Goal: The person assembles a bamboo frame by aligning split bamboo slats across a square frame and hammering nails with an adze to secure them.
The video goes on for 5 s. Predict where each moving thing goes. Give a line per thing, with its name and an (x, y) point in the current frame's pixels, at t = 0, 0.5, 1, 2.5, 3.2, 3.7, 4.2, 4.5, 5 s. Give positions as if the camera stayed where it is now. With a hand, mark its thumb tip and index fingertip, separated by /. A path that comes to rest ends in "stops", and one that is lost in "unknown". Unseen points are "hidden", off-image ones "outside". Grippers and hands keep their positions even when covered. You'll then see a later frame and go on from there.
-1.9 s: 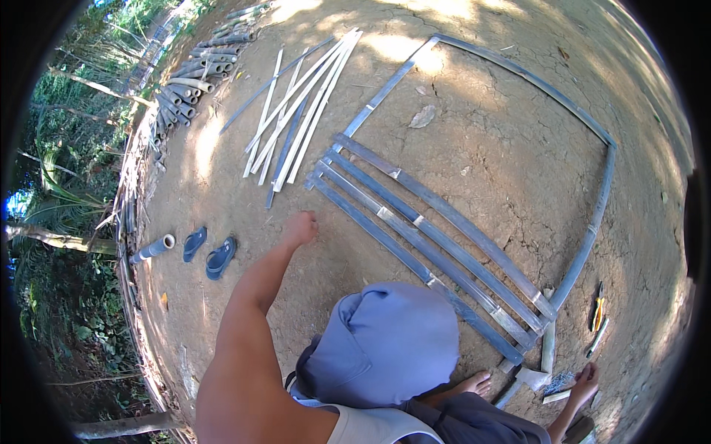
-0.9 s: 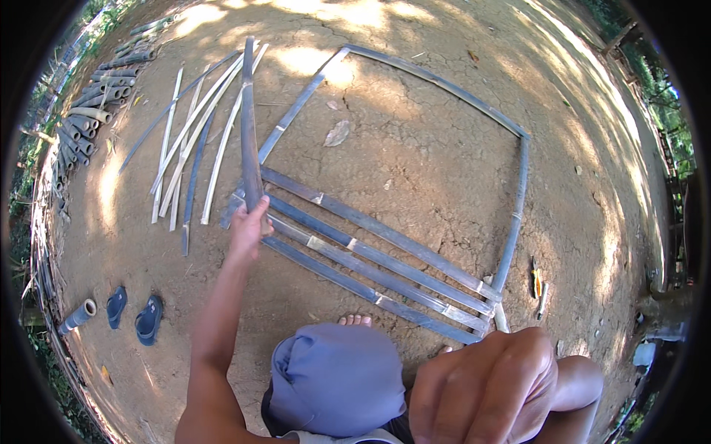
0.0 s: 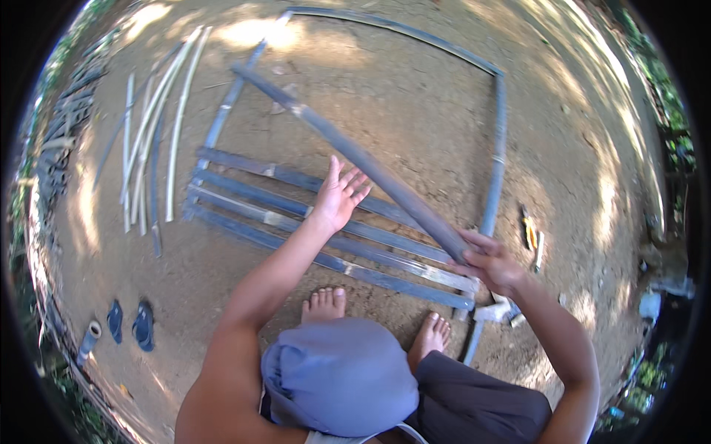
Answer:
wide purplish-grey bamboo slat: (353, 153) (349, 169) (379, 181) (417, 198) (417, 198) (417, 198) (417, 198) (408, 194) (406, 195)
short thick pale wooden stick: (498, 297) (498, 297) (498, 297) (496, 275) (492, 268) (491, 273) (502, 262) (496, 255) (495, 257)
square bamboo frame with slats: (355, 161) (355, 161) (355, 161) (355, 161) (372, 145) (379, 147) (381, 146) (380, 146) (385, 148)
left hand: (339, 158)/(354, 165) (352, 172)/(354, 176) (357, 181)/(358, 192) (465, 274)/(461, 264) (446, 302)/(449, 295) (443, 310)/(452, 296) stops
right hand: (466, 252)/(459, 233) (512, 229)/(509, 219) (499, 230)/(496, 223) (488, 276)/(493, 260) (481, 276)/(491, 262) (480, 274)/(492, 265) (505, 249)/(516, 238) (497, 240)/(496, 238) (488, 258)/(498, 249)

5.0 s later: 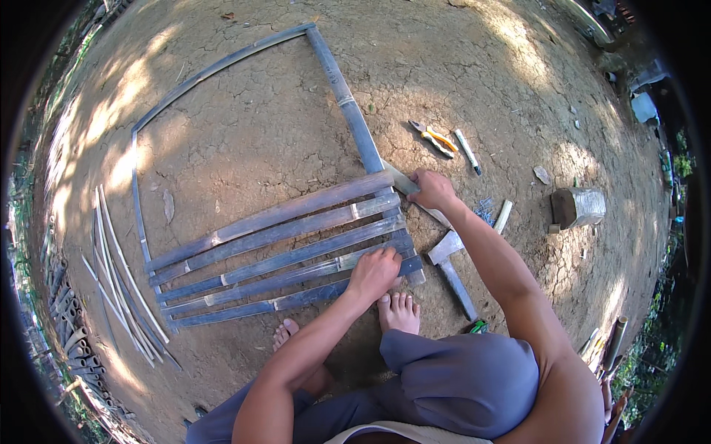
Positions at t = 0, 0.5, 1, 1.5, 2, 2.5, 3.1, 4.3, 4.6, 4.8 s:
short thick pale wooden stick: (416, 191) (389, 181) (387, 176) (369, 138) (374, 147) (374, 145) (367, 132) (380, 161) (404, 185) (407, 193)
left hand: (395, 279)/(391, 264) (393, 279)/(388, 266) (392, 280)/(390, 266) (390, 279)/(388, 268) (392, 279)/(389, 267) (394, 280)/(388, 267) (367, 191)/(359, 168) (361, 154)/(357, 163) stops
right hand: (410, 197)/(415, 180) (380, 166)/(378, 164) (373, 160)/(368, 159) (368, 140)/(365, 138) (366, 136)/(364, 135) (368, 135)/(366, 136) (352, 128)/(363, 123) (379, 169)/(382, 161) (417, 198)/(416, 187) (425, 202)/(423, 190)

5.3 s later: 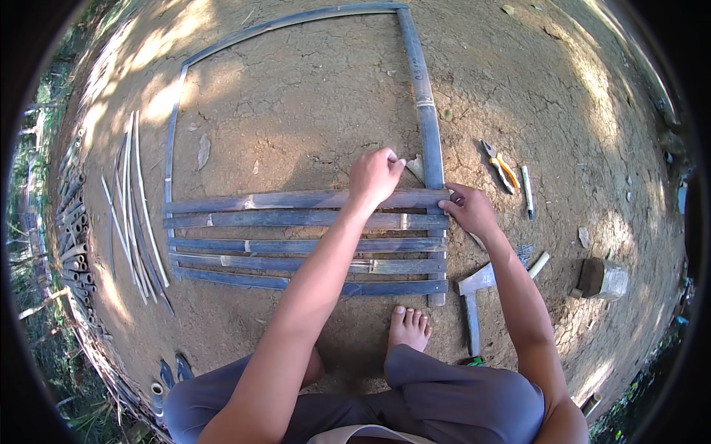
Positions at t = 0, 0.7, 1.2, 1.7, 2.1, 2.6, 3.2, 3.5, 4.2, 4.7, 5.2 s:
wide purplish-grey bamboo slat: (306, 199) (276, 200) (312, 195) (317, 195) (313, 194) (290, 197) (290, 194) (291, 193) (286, 192) (287, 189) (293, 189)
left hand: (400, 164)/(389, 165) (348, 202)/(330, 191) (339, 199)/(321, 189) (334, 198)/(317, 189) (334, 198)/(318, 190) (344, 199)/(327, 188) (344, 203)/(330, 185) (343, 202)/(331, 183) (275, 228)/(271, 208) (276, 227)/(273, 207) (259, 204)/(258, 187)
right hand: (440, 204)/(445, 186) (450, 195)/(453, 182) (445, 189)/(445, 189) (441, 190)/(438, 189) (441, 188)/(438, 187) (450, 190)/(447, 190) (454, 187)/(452, 189) stops

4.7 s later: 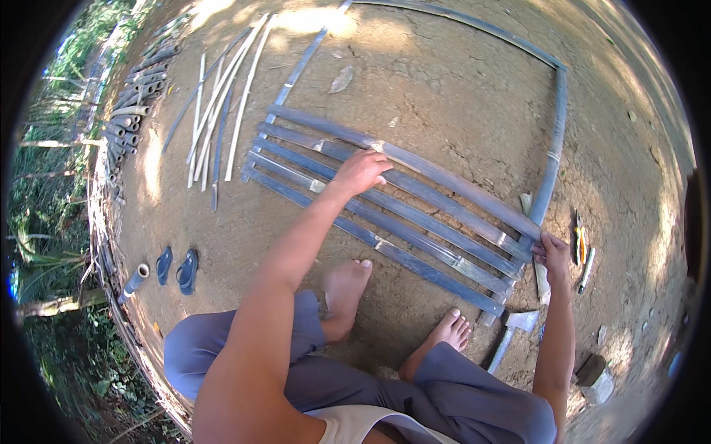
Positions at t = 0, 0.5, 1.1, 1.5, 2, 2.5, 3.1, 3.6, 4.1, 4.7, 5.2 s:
wide purplish-grey bamboo slat: (409, 159) (413, 162) (405, 158) (415, 163) (429, 172) (436, 177) (434, 175) (452, 183) (464, 188) (441, 178) (429, 172)
axe-like adze with dark handle: (510, 332) (510, 332) (510, 332) (510, 332) (510, 332) (510, 332) (510, 332) (510, 332) (510, 332) (539, 303) (546, 258)
left hand: (384, 185)/(391, 166) (379, 156)/(385, 141) (379, 156)/(386, 143) (379, 156)/(386, 142) (373, 157)/(381, 141) (534, 263)/(543, 239) (563, 257)/(559, 253) (526, 224)/(525, 221) (527, 226)/(527, 223) stops
right hand: (544, 234)/(540, 235) (542, 233)/(538, 234) (544, 233)/(539, 234) (542, 235)/(538, 235) (538, 233)/(533, 234) (535, 234)/(533, 235) (532, 236)/(531, 237) (529, 233)/(527, 233) (533, 298)/(537, 306) (522, 318)/(535, 313) (532, 267)/(552, 255)

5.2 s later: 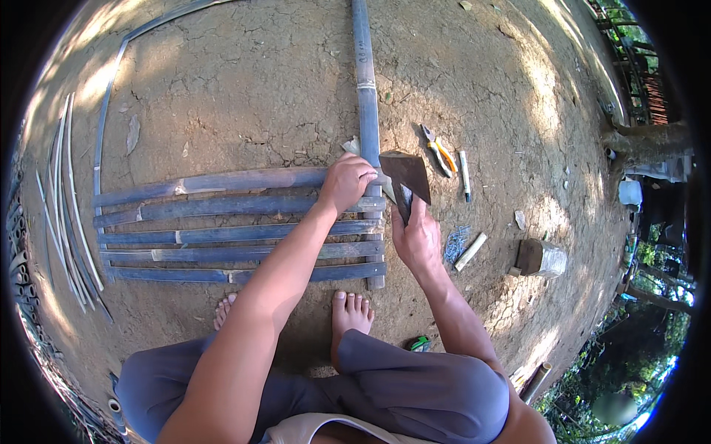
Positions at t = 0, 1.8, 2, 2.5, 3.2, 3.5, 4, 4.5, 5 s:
wide purplish-grey bamboo slat: (239, 179) (239, 182) (240, 180) (237, 180) (241, 175) (252, 170) (243, 168) (228, 161) (228, 161)
axe-like adze with dark handle: (407, 194) (429, 181) (414, 169) (433, 173) (421, 229) (426, 286) (416, 283) stops
left hand: (373, 176)/(370, 172) (342, 143)/(336, 159) (341, 141)/(335, 157) (336, 143)/(330, 159) (339, 142)/(332, 156) (349, 148)/(335, 155) (345, 164)/(335, 165) (308, 159)/(307, 144) (119, 293)/(118, 290)
right hand: (394, 213)/(412, 189) (411, 201)/(427, 186) (411, 190)/(426, 169) (402, 199)/(419, 179) (407, 242)/(424, 228) (411, 293)/(419, 290) (456, 252)/(462, 246) (474, 232)/(477, 225) outside/(183, 428)

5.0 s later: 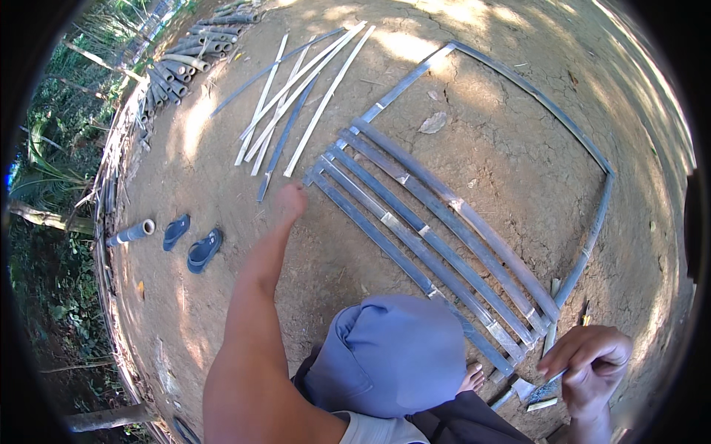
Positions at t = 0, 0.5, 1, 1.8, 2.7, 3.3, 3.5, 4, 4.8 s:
narrow dark blue bamboo slat: (283, 139) (298, 126) (380, 142) (500, 190) (527, 230) (528, 239) (527, 238) (526, 232) (526, 232)
short thick pale wooden stick: (552, 327) (552, 327) (552, 327) (552, 327) (552, 327) (552, 327) (552, 327) (554, 321) (565, 308)
square bamboo frame with slats: (467, 194) (467, 194) (467, 194) (467, 194) (467, 194) (467, 194) (467, 194) (467, 194) (504, 204)
left hand: (303, 191)/(301, 188) (286, 188)/(279, 184) (429, 220)/(438, 232) (510, 228)/(527, 212) (496, 220)/(509, 209) (491, 216)/(508, 208) (491, 215)/(507, 206) (545, 303)/(549, 285) (544, 311)/(545, 292)
right hand: (574, 376)/(574, 359) (338, 393)/(348, 372) (461, 224)/(467, 208) (551, 281)/(558, 274) (567, 299)/(565, 297) (564, 296)/(563, 295) (564, 295)/(563, 293) (542, 336)/(557, 320) (554, 327)/(566, 314)

